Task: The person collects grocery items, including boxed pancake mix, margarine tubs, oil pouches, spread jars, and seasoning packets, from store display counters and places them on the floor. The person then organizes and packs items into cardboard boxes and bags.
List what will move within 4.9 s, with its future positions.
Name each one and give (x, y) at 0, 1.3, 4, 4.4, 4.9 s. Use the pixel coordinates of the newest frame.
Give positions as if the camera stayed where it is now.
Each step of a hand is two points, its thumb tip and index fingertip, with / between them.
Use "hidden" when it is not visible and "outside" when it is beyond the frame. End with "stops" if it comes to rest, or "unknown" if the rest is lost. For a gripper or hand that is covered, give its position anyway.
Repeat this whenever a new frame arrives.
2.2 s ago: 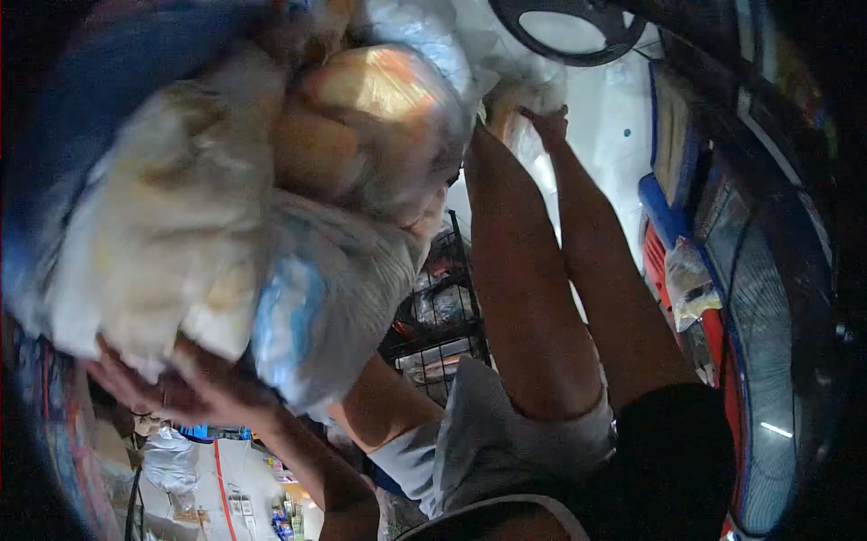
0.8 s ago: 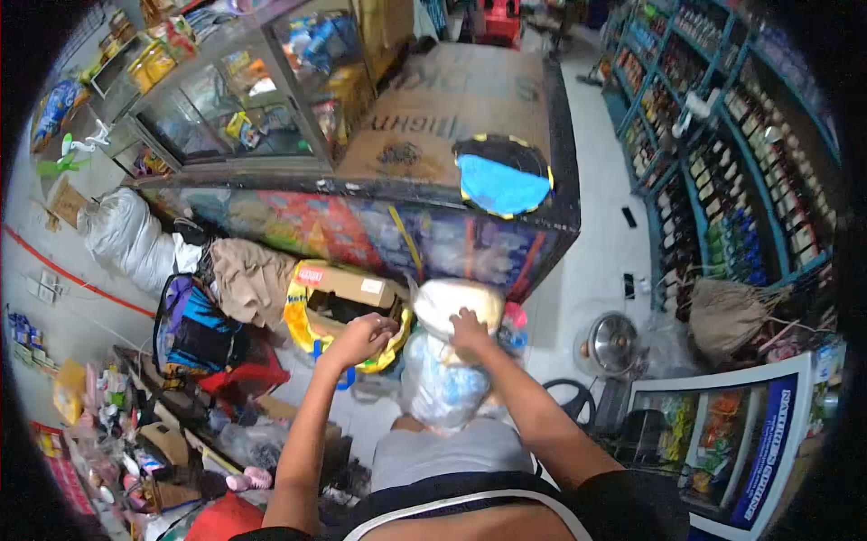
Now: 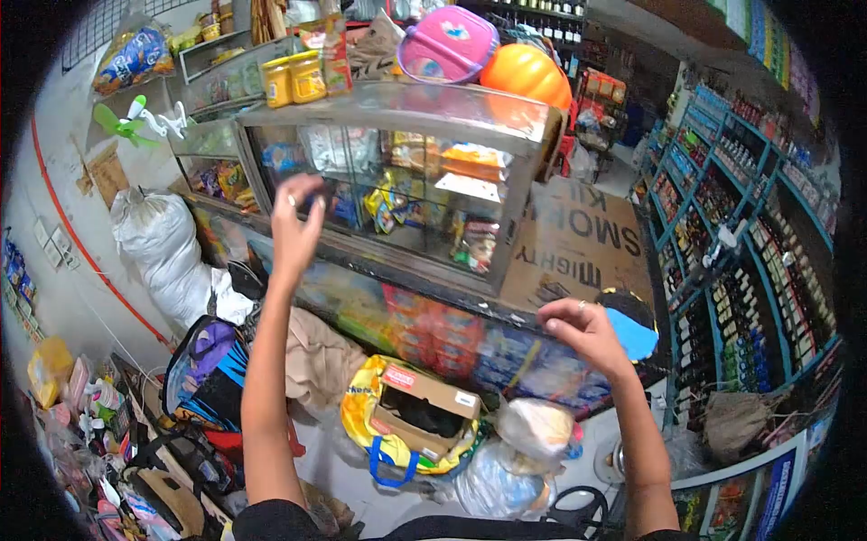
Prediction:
yellow cheese spread jar: (278, 83) (274, 92) hidden (527, 417) (724, 407)
yellow cheese spread jar: (308, 77) (305, 82) hidden (571, 376) (728, 392)
bunch of green and red spread pouches: (329, 54) (348, 50) hidden (797, 406) hidden
left hand: (320, 204)/(318, 184) (312, 61)/(301, 54) unknown
right hand: (550, 328)/(542, 318) (324, 27)/(323, 18) unknown

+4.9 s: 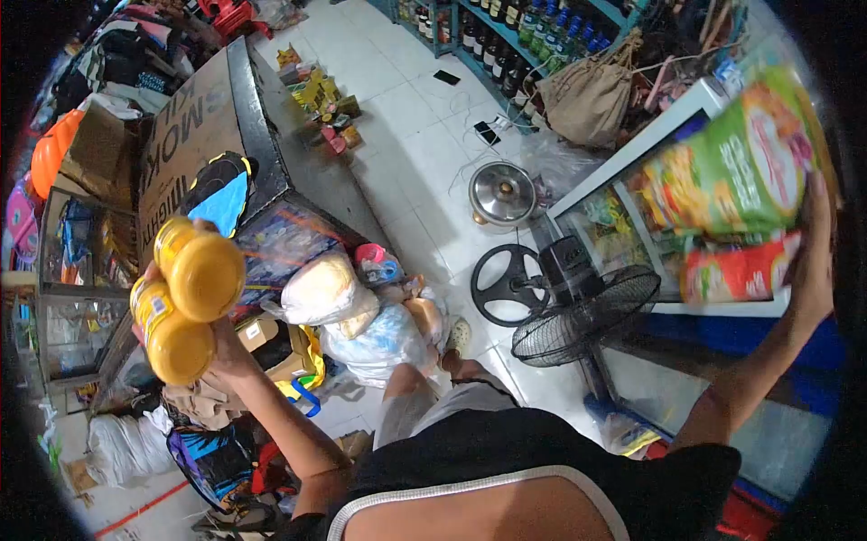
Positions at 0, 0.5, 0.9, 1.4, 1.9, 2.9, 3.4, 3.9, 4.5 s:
yellow cheese spread jar: (171, 331) (220, 284) (359, 101) outside outside outside (287, 17) (292, 38) (299, 47)
yellow cheese spread jar: (199, 268) (265, 223) (420, 82) outside outside outside (294, 19) (299, 39) (301, 47)
bunch of green and red spread pouches: (732, 189) (769, 266) (710, 158) outside outside outside (296, 30) hidden hidden
left hand: (151, 345)/(160, 301) (163, 287)/(191, 230) (303, 89)/(354, 59) outside (292, 2)/outside outside (279, 23)/(282, 21) (285, 43)/(288, 42) (301, 43)/(297, 49)
right hand: (811, 207)/(812, 172) (808, 263)/(806, 244) (784, 224)/(779, 231) (549, 0)/(556, 13) outside outside (294, 25)/(297, 26) (282, 41)/(282, 41) (309, 47)/(302, 54)

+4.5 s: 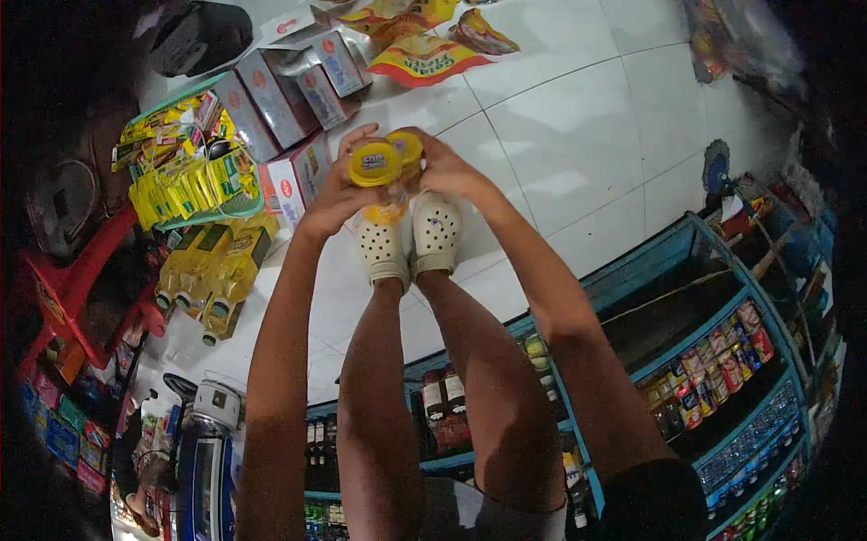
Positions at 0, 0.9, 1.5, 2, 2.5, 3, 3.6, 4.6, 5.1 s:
yellow cheese spread jar: (375, 170) (377, 121) (374, 131) (374, 131) hidden hidden hidden hidden hidden
yellow cheese spread jar: (404, 154) (415, 105) (301, 463) hidden hidden hidden hidden hidden hidden
left hand: (394, 187)/(387, 139) (393, 145)/(357, 107) (205, 499)/(182, 475) (347, 519)/(342, 510) (317, 522)/(317, 517) (208, 537)/(206, 528) outside unknown
right hand: (404, 188)/(394, 133) (419, 128)/(431, 99) (533, 513)/(504, 489) unknown

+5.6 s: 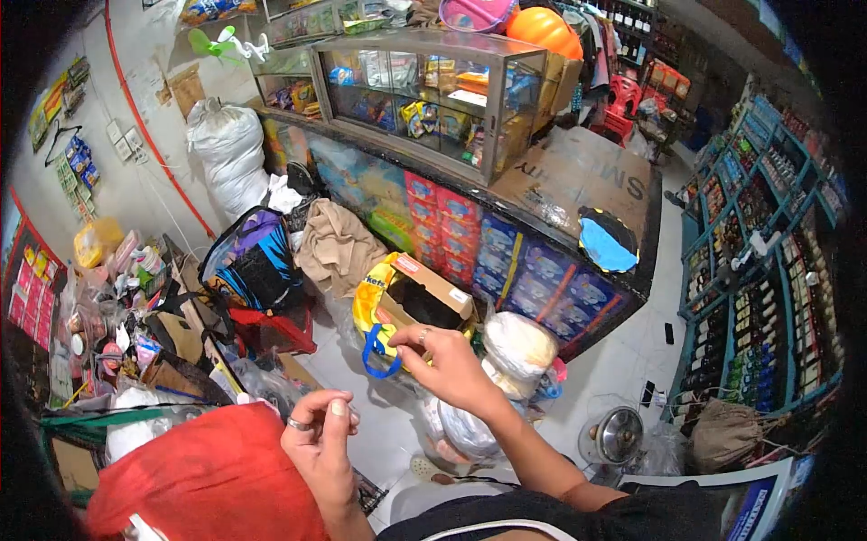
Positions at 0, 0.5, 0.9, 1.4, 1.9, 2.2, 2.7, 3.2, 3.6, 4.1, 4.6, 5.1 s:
green sauce pouch: hidden hidden (366, 25) (366, 25) (366, 25) (366, 25) (378, 18) (367, 10) (357, 23) (504, 70) (673, 189) (646, 189)
left hand: (340, 403)/(347, 399) (492, 312)/(496, 304) (389, 191)/(395, 187) (296, 146)/(300, 145) (319, 129)/(322, 128) (302, 95)/(302, 94) (361, 23)/(361, 19) (349, 6)/(352, 4) (331, 8)/(337, 7) (452, 20)/(465, 5) (468, 15)/(473, 12) (455, 26)/(475, 14)
right hand: (404, 350)/(398, 342) (503, 317)/(496, 312) (444, 239)/(443, 237) (439, 55)/(435, 35) (447, 35)/(442, 19) (449, 32)/(447, 17) (459, 29)/(473, 19) (421, 18)/(426, 7) outside (514, 23)/(521, 26) (685, 171)/(690, 174) (659, 167)/(664, 171)

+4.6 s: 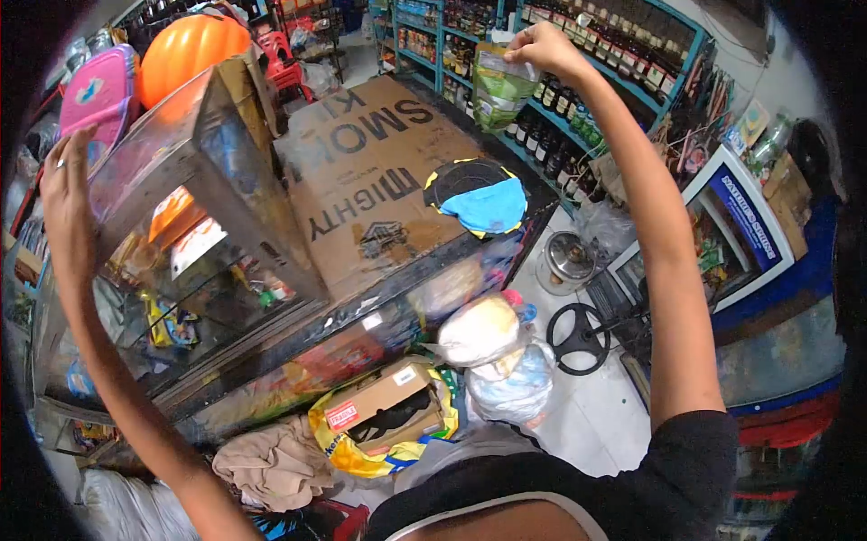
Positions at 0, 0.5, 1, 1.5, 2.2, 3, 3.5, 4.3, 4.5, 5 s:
green sauce pouch: (501, 84) (447, 105) (448, 107) (420, 125) (420, 129) (417, 109) (426, 128) (487, 106) (548, 138) (582, 187)
left hand: (77, 142)/(83, 129) (80, 181)/(87, 128) (85, 174)/(96, 129) (92, 155)/(99, 139) (100, 150)/(101, 150) (105, 150)/(98, 157) (102, 146)/(94, 149) (108, 144)/(108, 133) (104, 134)/(110, 117) (68, 175)/(84, 119)
right hand: (508, 57)/(512, 54) (449, 72)/(454, 71) (438, 85)/(447, 85) (417, 78)/(410, 87) (416, 78)/(404, 87) (409, 87)/(417, 83) (408, 117)/(424, 109) (485, 69)/(488, 74) (553, 89)/(561, 96) (590, 141)/(612, 153)

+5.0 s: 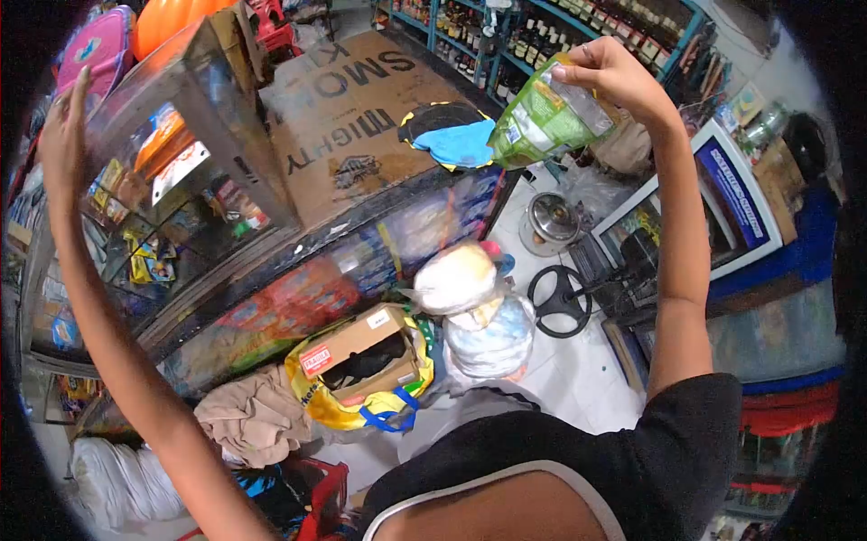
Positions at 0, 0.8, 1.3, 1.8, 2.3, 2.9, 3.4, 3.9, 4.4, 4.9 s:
green sauce pouch: (549, 115) (598, 166) (599, 151) (512, 139) (456, 143) hidden hidden hidden hidden hidden
left hand: (65, 118)/(85, 65) (89, 85)/(88, 100) (128, 102)/(126, 99) (413, 114)/(396, 119) (390, 134)/(376, 146) (402, 117)/(386, 130) (415, 110)/(407, 107) (393, 130)/(392, 128) (396, 126)/(394, 125) (411, 121)/(412, 120)
right hand: (555, 70)/(579, 84) (604, 131)/(609, 137) (596, 127)/(600, 134) (510, 137)/(516, 142) (450, 137)/(453, 140) (465, 187)/(466, 187) (510, 146)/(505, 149) (472, 150)/(469, 121) (465, 152)/(458, 134) (466, 148)/(462, 130)

